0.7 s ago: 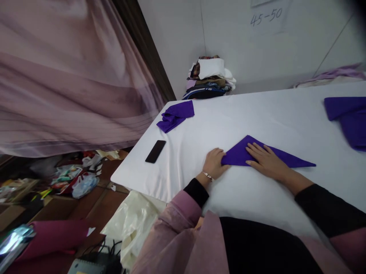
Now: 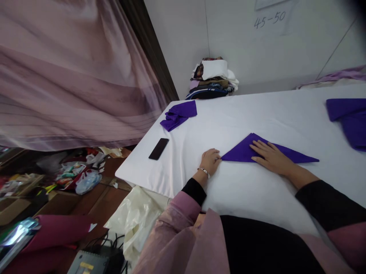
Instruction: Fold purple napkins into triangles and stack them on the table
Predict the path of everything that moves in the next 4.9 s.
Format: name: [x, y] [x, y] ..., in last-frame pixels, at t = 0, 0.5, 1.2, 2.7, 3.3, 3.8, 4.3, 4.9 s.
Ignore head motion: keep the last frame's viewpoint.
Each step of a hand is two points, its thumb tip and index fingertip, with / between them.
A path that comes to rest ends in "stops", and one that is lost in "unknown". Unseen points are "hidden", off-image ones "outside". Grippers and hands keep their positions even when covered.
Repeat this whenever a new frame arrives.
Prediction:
purple cloth napkin: [254, 151] [255, 151] [253, 153] [247, 147] stops
left hand: [220, 160]/[221, 160] [220, 158]/[222, 160] [222, 158]/[220, 161] [243, 162]/[237, 148] [230, 162]/[225, 149] [223, 163]/[217, 150] [227, 158]/[218, 145] [236, 166]/[232, 152]

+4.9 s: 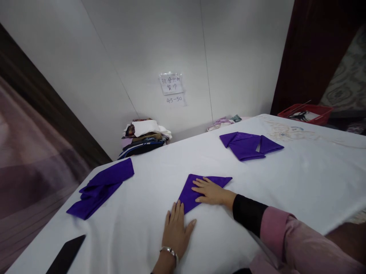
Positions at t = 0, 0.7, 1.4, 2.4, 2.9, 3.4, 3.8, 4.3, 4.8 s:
purple cloth napkin: [193, 191] [200, 193] [198, 194] [197, 191] [199, 191] stops
left hand: [192, 220]/[184, 204] [178, 228]/[163, 216] [199, 215]/[188, 199] [203, 199]/[191, 188] [202, 199]/[191, 188] [204, 200]/[192, 188] [205, 192]/[194, 181] stops
right hand: [196, 202]/[191, 188] [201, 204]/[194, 193] [198, 203]/[192, 192] [199, 203]/[193, 187] [197, 178]/[195, 177] [196, 177]/[196, 178] [195, 176]/[196, 177] [203, 177]/[204, 169] [216, 170]/[215, 164]

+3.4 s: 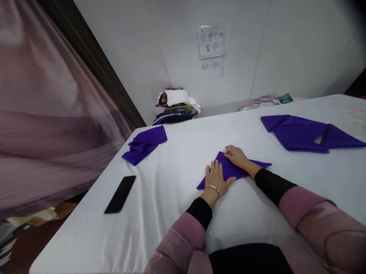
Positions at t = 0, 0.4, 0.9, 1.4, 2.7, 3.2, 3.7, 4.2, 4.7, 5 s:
left hand: [234, 177]/[220, 163] [237, 170]/[224, 158] [234, 170]/[224, 159] [235, 170]/[225, 159] [199, 191]/[198, 188] [198, 188]/[201, 188] [200, 187]/[200, 188] [202, 184]/[202, 182] [233, 182]/[221, 167] [233, 182]/[220, 166]
right hand: [225, 154]/[226, 155] [225, 153]/[225, 154] [235, 156]/[236, 148] [252, 152]/[250, 146] unknown

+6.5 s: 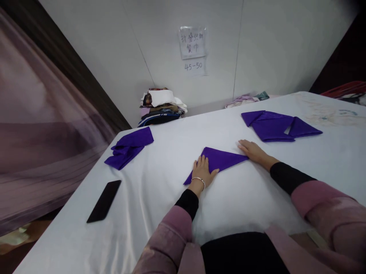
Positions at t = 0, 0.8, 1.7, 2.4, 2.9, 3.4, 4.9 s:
right hand: [239, 147]/[236, 142] [218, 166]/[213, 155] unknown

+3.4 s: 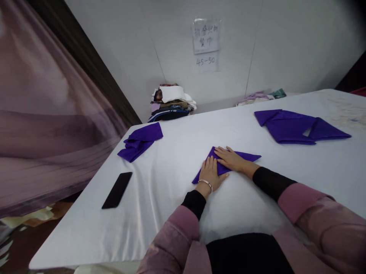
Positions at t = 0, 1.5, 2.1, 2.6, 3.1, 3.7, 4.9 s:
purple cloth napkin: [221, 161] [220, 160] [225, 166] [230, 170] [229, 170] [229, 170] [229, 167]
left hand: [228, 174]/[215, 159] [204, 178]/[215, 170] [229, 189]/[223, 184] [217, 168]/[218, 169] [218, 171]/[217, 168] [218, 172]/[217, 168] [210, 167]/[209, 163]
right hand: [218, 160]/[213, 152] [233, 168]/[223, 159] [225, 187]/[215, 183] [234, 174]/[227, 175] [233, 168]/[230, 165] [233, 155]/[236, 158] [235, 152]/[236, 142]

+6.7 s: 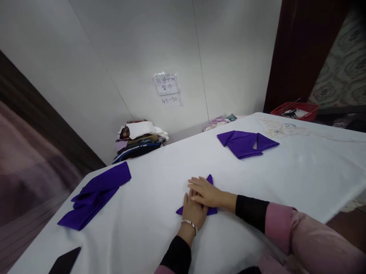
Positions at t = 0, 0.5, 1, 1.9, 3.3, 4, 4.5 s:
left hand: [207, 202]/[203, 188] [208, 201]/[201, 188] [207, 202]/[202, 186] [191, 211]/[180, 198] [201, 217]/[193, 201] [193, 201]/[195, 199] [195, 202]/[196, 200]
right hand: [194, 197]/[188, 186] [201, 186]/[200, 175] [190, 199]/[188, 184] [192, 201]/[190, 188] [194, 197]/[191, 188] [197, 197]/[191, 188] [201, 191]/[195, 180]

